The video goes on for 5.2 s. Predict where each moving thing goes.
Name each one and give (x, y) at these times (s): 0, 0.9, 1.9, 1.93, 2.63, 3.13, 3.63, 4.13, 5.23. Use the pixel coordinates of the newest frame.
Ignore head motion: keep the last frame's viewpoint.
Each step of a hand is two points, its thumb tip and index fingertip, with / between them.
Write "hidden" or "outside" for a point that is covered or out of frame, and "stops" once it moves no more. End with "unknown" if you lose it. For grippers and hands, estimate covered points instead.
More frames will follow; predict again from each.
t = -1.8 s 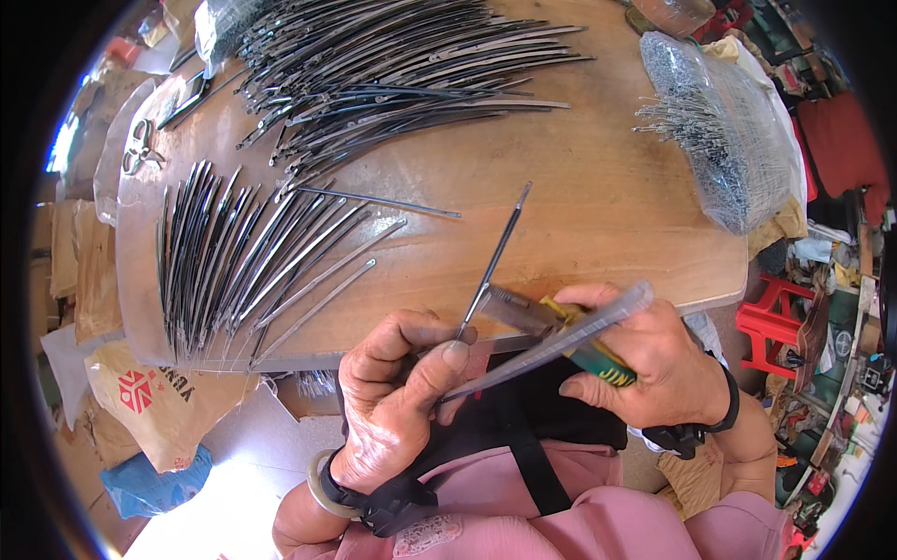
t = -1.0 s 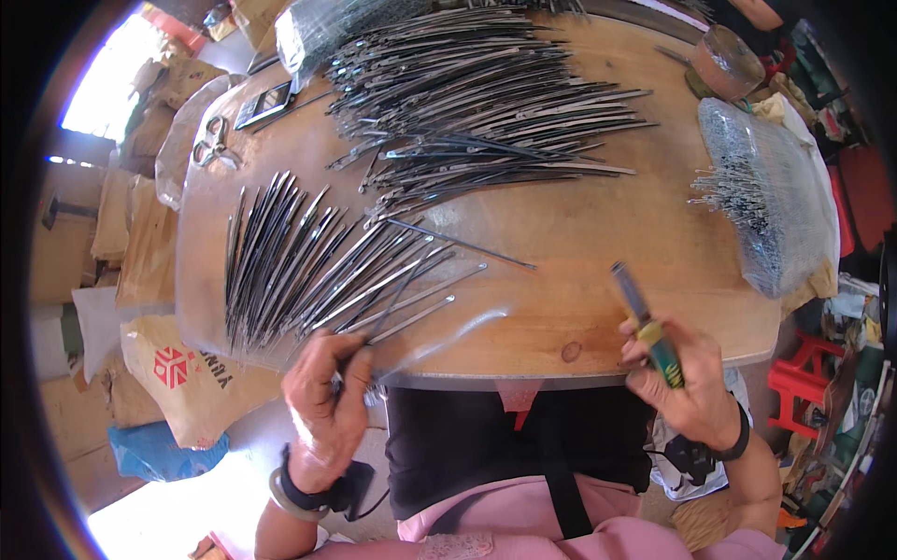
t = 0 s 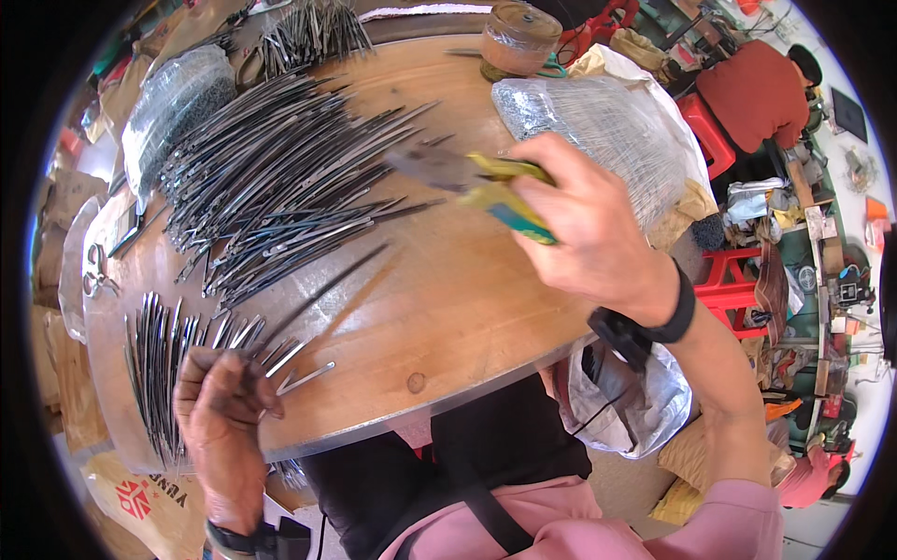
yellow and green pliers: (484, 185) (687, 140) (463, 375) (460, 375) (446, 424) (495, 411) (395, 410) (465, 178) (591, 291)
hinged metal umbrella rib: (301, 315) (365, 356) (388, 400) (389, 400) (430, 386) (436, 467) (310, 413) (278, 448) (278, 448)
thin silver wire: hidden hidden (453, 425) (452, 425) (418, 490) hidden hidden hidden hidden
left hand: (223, 358)/(229, 366) (358, 438)/(355, 390) (438, 470)/(433, 473) (437, 470)/(432, 473) (435, 445)/(446, 437) (413, 437)/(410, 433) (304, 445)/(299, 445) (221, 375)/(211, 357) (198, 266)/(219, 259)
right hand: (533, 219)/(523, 196) (661, 185)/(670, 164) (514, 394)/(508, 367) (511, 395)/(501, 369) (506, 422)/(481, 405) (513, 455)/(498, 420) (457, 437)/(448, 396) (518, 210)/(508, 188) (611, 327)/(602, 334)

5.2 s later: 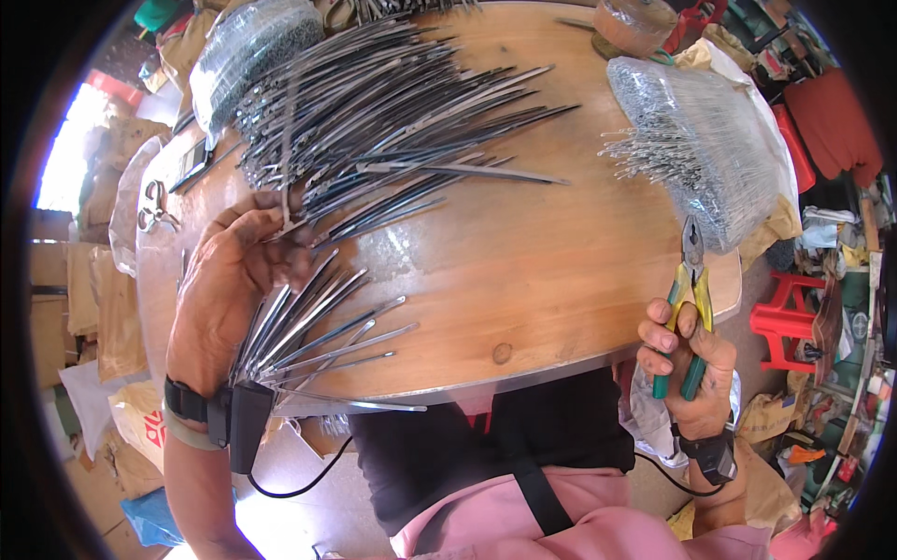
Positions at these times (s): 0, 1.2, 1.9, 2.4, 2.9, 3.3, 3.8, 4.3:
yellow and green pliers: (691, 287) (662, 337) (556, 368) (623, 363) (536, 404) (546, 376) (533, 392) (513, 400)
hinged metal umbrella rib: (287, 182) (502, 358) (446, 345) (492, 365) (516, 435) (459, 411) (466, 389) (455, 394)
thin silver wire: hidden (579, 394) (501, 443) hidden hidden hidden hidden hidden
left hand: (277, 200)/(301, 196) (517, 431)/(516, 429) (486, 434)/(511, 398) (512, 391)/(521, 394) (486, 407)/(476, 413) (462, 395)/(447, 398) (461, 401)/(441, 401) (451, 407)/(430, 410)
right hand: (704, 328)/(692, 332) (645, 375)/(648, 347) (604, 389)/(591, 366) (602, 394)/(615, 365) (568, 440)/(571, 408) (557, 433)/(547, 383) (557, 434)/(566, 394) (554, 432)/(555, 403)

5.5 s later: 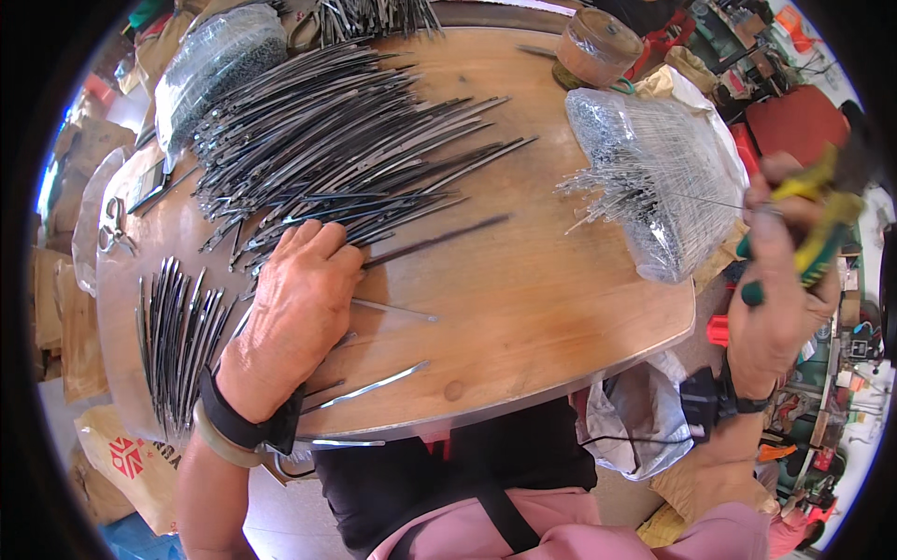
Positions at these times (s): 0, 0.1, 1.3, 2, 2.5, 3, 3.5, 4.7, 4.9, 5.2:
yellow and green pliers: (824, 203) (810, 213) (681, 307) (555, 377) (497, 396) (489, 424) (551, 418) (591, 229) (617, 235) (539, 213)
hinged metal umbrella rib: (413, 248) (423, 242) (389, 413) (396, 388) (437, 364) (458, 379) (495, 490) hidden hidden hidden
thin silver wire: (708, 200) (738, 215) (530, 426) (495, 432) (438, 475) (436, 490) hidden hidden hidden hidden
left hand: (347, 274)/(351, 262) (350, 269)/(352, 254) (439, 480)/(442, 444) (448, 469)/(448, 464) (433, 455)/(445, 436) (482, 441)/(481, 439) (458, 442)/(464, 436) (232, 352)/(226, 331) (261, 292)/(265, 273) (245, 270)/(250, 256)
right hand: (757, 224)/(762, 215) (767, 225)/(765, 215) (651, 377)/(640, 354) (569, 405)/(565, 379) (556, 417)/(539, 392) (542, 427)/(530, 413) (555, 462)/(556, 422) (623, 253)/(624, 236) (639, 262)/(642, 248) (608, 247)/(602, 228)

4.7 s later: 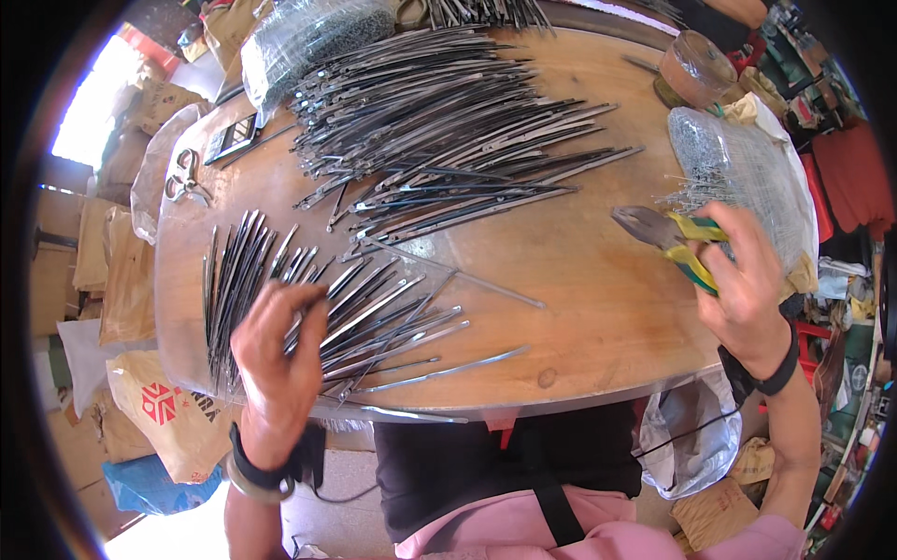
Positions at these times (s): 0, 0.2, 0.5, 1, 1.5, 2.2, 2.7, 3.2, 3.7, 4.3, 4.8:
yellow and green pliers: (684, 241) (708, 250) (653, 223) (844, 291) (767, 332) (653, 355) (576, 371) (549, 409) (630, 386) (534, 425) (561, 331)
hinged metal umbrella rib: hidden hidden (428, 232) (472, 323) (525, 391) (508, 371) (526, 387) (487, 462) (493, 401) (497, 461) (410, 347)
thin silver wire: hidden hidden hidden hidden hidden (581, 419) (555, 419) (501, 475) hidden hidden hidden
left hand: (320, 318)/(318, 297) (359, 262)/(368, 242) (345, 237)/(355, 223) (445, 384)/(435, 335) (538, 447)/(543, 399) (530, 445)/(533, 440) (525, 451)/(527, 451) (498, 445)/(518, 428) (517, 414)/(528, 421) (470, 426)/(462, 426) (331, 377)/(312, 360)
right hand: (708, 267)/(712, 251) (722, 277)/(728, 264) (695, 260)/(695, 241) (812, 300)/(824, 288) (768, 353)/(759, 334) (624, 404)/(631, 386) (616, 398)/(610, 373) (603, 427)/(589, 404) (615, 422)/(621, 389) (553, 457)/(557, 421) (617, 373)/(629, 333)

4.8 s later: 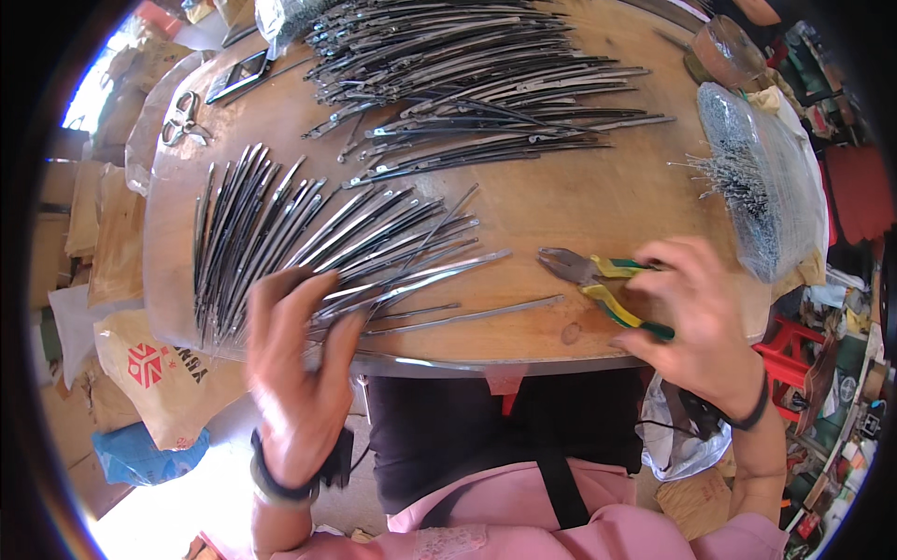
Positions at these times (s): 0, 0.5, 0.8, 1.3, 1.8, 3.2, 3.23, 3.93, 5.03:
yellow and green pliers: (600, 277) (611, 293) (611, 293) (611, 293) (586, 286) (645, 151) (650, 152) (796, 294) (742, 287)
hinged metal umbrella rib: hidden hidden hidden hidden hidden hidden hidden (321, 198) (258, 253)
left hand: (328, 320)/(306, 298) (144, 499)/(110, 444) (91, 473)/(74, 426) (125, 496)/(79, 383) (429, 395)/(409, 308) (390, 157)/(401, 138) (387, 158)/(399, 139) (337, 191)/(340, 157) (245, 234)/(254, 213)
right hand: (644, 335)/(663, 290) (730, 379)/(773, 318) (736, 377)/(778, 314) (758, 381)/(802, 309) (628, 327)/(653, 265) (697, 187)/(699, 169) (699, 187)/(702, 169) (758, 322)/(765, 308) (745, 325)/(736, 319)

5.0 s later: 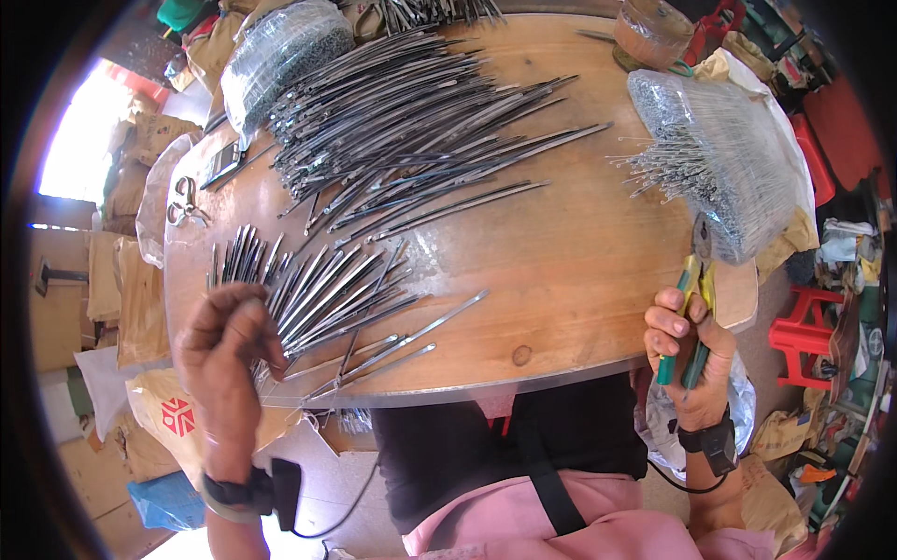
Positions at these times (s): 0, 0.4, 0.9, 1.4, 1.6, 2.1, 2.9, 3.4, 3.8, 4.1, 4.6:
yellow and green pliers: (697, 280) (714, 285) (784, 297) (779, 297) (772, 303) (592, 337) (529, 412) (606, 396) (565, 403) (515, 397) (504, 361)
hinged metal umbrella rib: (264, 315) (366, 299) (360, 340) (474, 358) (441, 366) (476, 350) (525, 362) (537, 423) (527, 430) (473, 429) (396, 350)
thin silver wire: hidden hidden (630, 408) (638, 393) (613, 389) (562, 396) (492, 472) hidden hidden hidden hidden
left hand: (252, 303)/(256, 286) (334, 357)/(341, 359) (414, 432)/(430, 366) (535, 439)/(523, 410) (535, 428)/(512, 409) (530, 441)/(519, 432) (526, 414)/(541, 413) (521, 396)/(520, 391) (498, 400)/(487, 394) (444, 395)/(421, 388) (363, 356)/(353, 358)
right hand: (710, 317)/(700, 313) (722, 329)/(711, 324) (741, 365)/(735, 338) (743, 354)/(734, 328) (738, 349)/(729, 318) (625, 375)/(622, 344) (582, 418)/(576, 401) (603, 434)/(602, 399) (576, 444)/(581, 406) (540, 442)/(547, 406) (513, 422)/(517, 367)

